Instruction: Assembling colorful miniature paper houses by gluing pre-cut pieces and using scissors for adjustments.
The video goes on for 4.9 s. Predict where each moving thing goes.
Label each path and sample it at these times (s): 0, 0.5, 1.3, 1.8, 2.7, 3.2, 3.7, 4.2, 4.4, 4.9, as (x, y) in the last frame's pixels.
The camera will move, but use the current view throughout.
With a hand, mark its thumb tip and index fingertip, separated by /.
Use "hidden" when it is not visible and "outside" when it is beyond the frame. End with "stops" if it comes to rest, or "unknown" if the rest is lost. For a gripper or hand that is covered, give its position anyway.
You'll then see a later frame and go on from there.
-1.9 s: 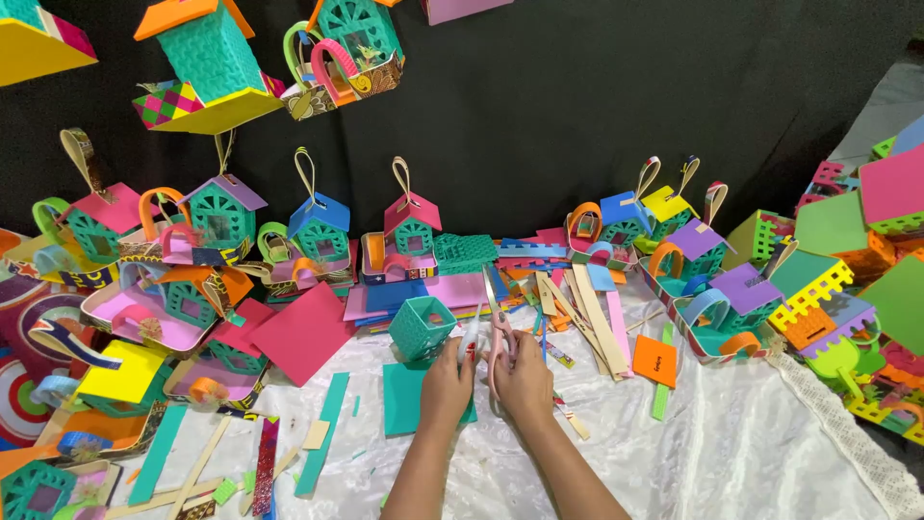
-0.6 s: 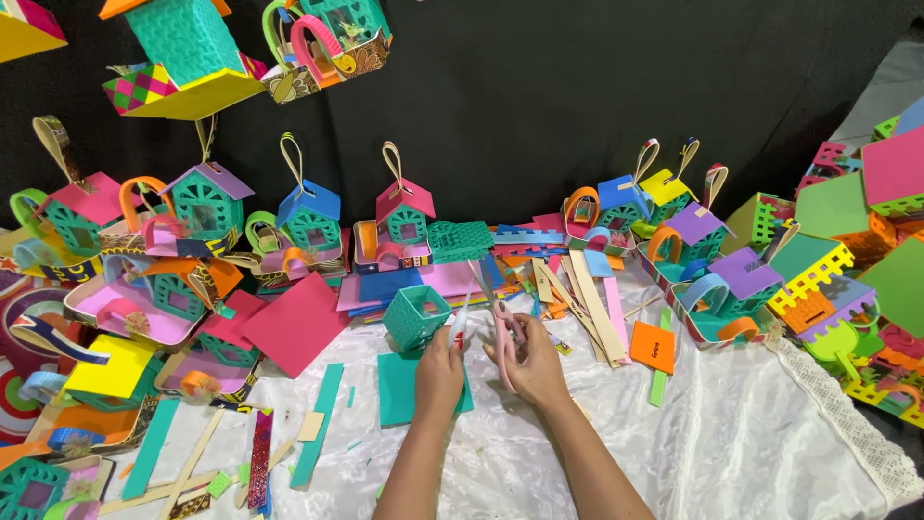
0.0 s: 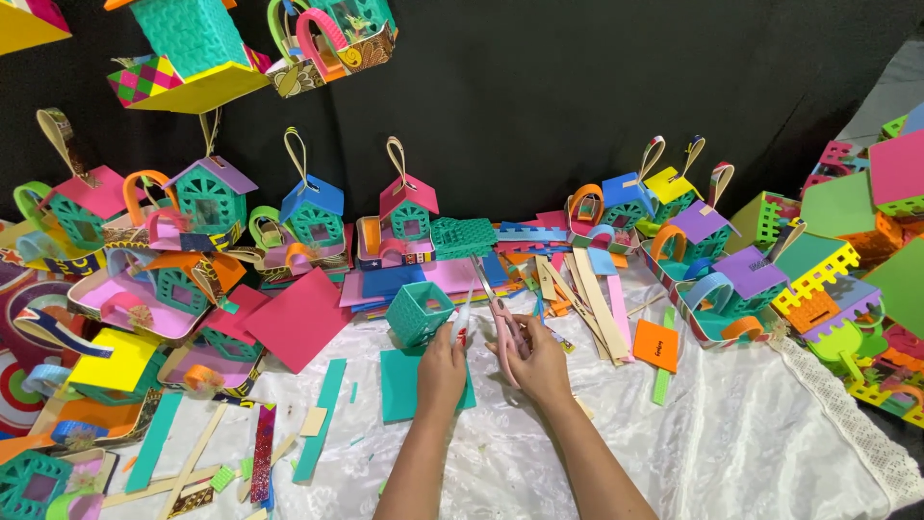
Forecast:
pink-handled scissors: (501, 321) (507, 317) (550, 329) (554, 318) (525, 328) (549, 335) (567, 345) stops
right hand: (486, 348)/(508, 319) (492, 337)/(514, 318) (542, 358)/(565, 326) (543, 343)/(571, 314) (518, 348)/(549, 321) (555, 359)/(567, 335) (527, 313)/(523, 308) (503, 314)/(512, 302) (509, 315)/(501, 301) (501, 331)/(506, 333)

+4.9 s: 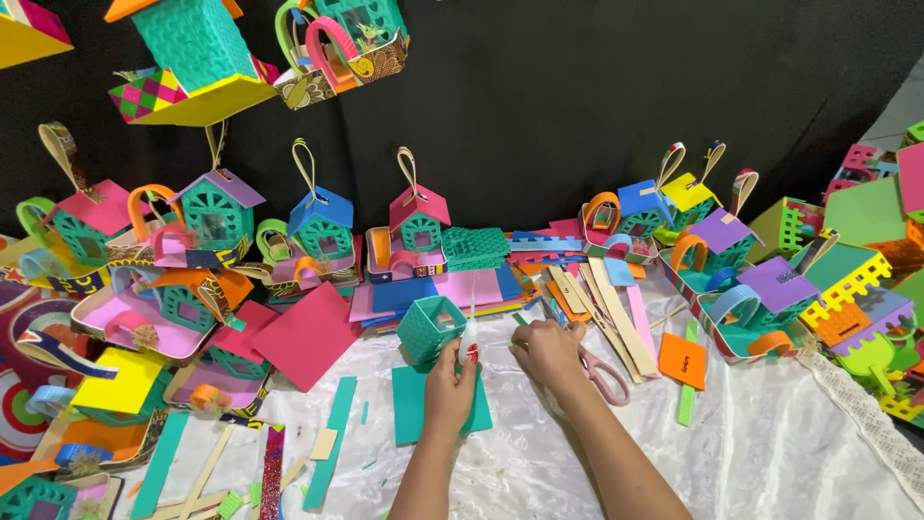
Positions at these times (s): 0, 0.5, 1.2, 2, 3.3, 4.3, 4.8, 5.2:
right hand: (515, 346)/(520, 349) (555, 324)/(539, 325) (554, 318)/(546, 322) (549, 332)/(541, 335) (548, 331)/(537, 324) (533, 322)/(531, 310) (463, 345)/(469, 333) (479, 338)/(484, 332)

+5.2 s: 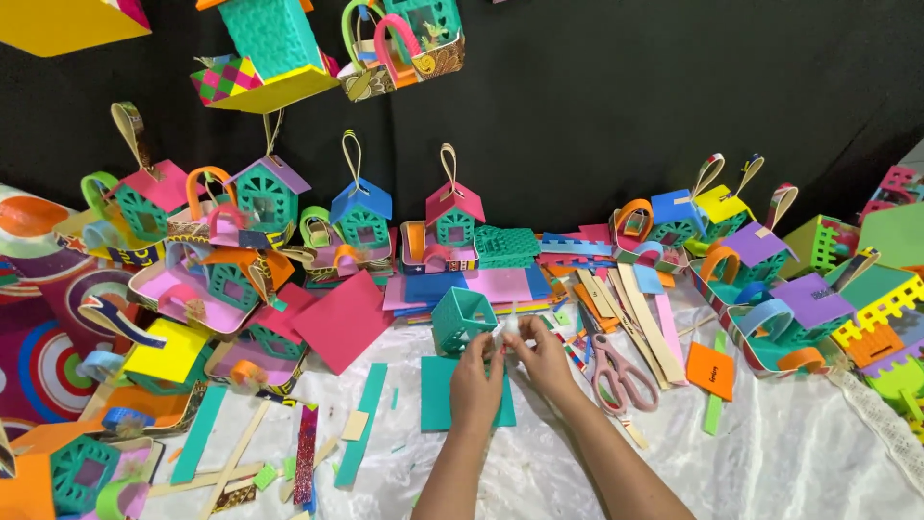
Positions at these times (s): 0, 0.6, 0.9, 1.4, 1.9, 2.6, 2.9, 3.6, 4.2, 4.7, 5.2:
small white glue bottle: (507, 332) (530, 326) (522, 329) (516, 331) (532, 322) (518, 327) (520, 327) (490, 376) (499, 351) (527, 326) (536, 320)
roofless teal house body: (463, 319) (463, 319) (462, 319) (474, 325) (465, 326) (474, 321) (475, 321) (419, 310) (437, 314) (486, 339) (471, 328)
teal foam square: (450, 393) (450, 393) (450, 393) (450, 393) (450, 393) (450, 393) (450, 393) (476, 382) (472, 357) (501, 365) (501, 365)
left hand: (495, 352)/(489, 337) (479, 371)/(437, 319) (465, 357)/(423, 321) (472, 353)/(435, 310) (472, 356)/(438, 310) (472, 341)/(453, 304) (471, 342)/(443, 303) (429, 340)/(379, 319) (447, 345)/(397, 313) (484, 370)/(456, 311) (480, 351)/(441, 315)
right hand: (507, 336)/(512, 330) (526, 327)/(531, 326) (517, 329)/(523, 329) (513, 330)/(518, 327) (527, 322)/(526, 317) (514, 327)/(508, 324) (515, 328)/(509, 325) (488, 370)/(482, 374) (498, 348)/(491, 352) (519, 329)/(518, 324) (530, 326)/(531, 309)

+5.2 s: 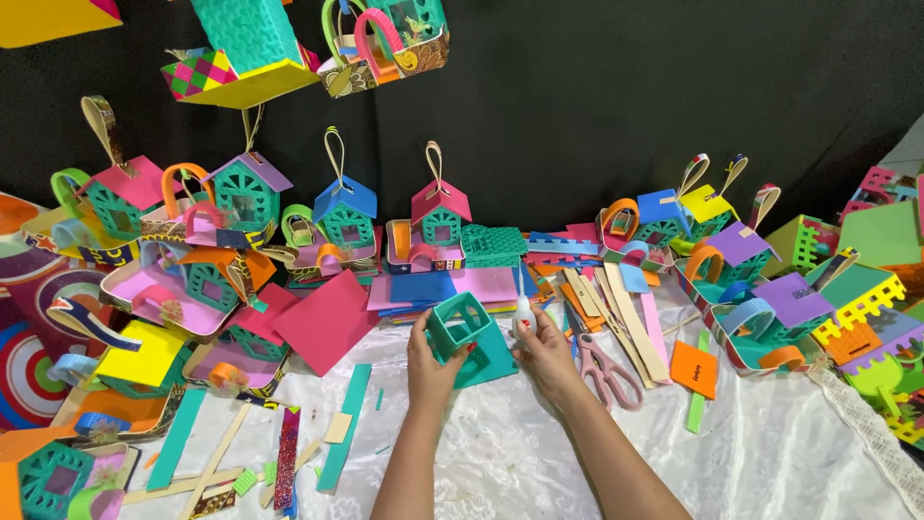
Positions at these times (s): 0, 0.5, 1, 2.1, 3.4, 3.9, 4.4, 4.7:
small white glue bottle: (524, 318) (529, 316) (531, 315) (551, 309) (547, 294) stops
roofless teal house body: (458, 326) (469, 331) (458, 329) (468, 332) (483, 338) stops
left hand: (468, 349)/(428, 313) (477, 358)/(440, 306) (469, 351)/(427, 311) (472, 353)/(438, 308) (482, 363)/(456, 316) stops
right hand: (517, 324)/(519, 307) (529, 318)/(528, 309) (535, 318)/(538, 307) (556, 306)/(558, 296) (557, 291)/(565, 276) (551, 291)/(561, 273) stops

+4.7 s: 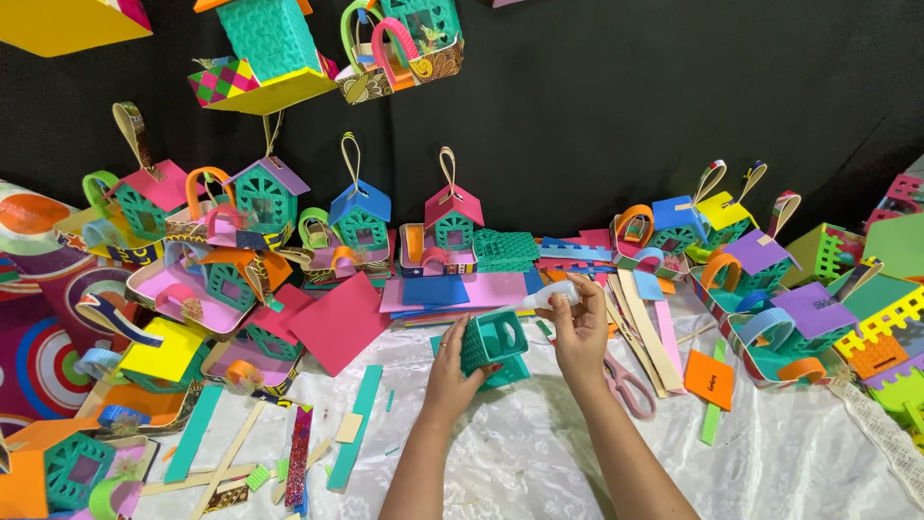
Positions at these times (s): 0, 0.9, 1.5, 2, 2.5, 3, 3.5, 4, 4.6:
right hand: (558, 299)/(569, 278) (549, 302)/(558, 281) stops

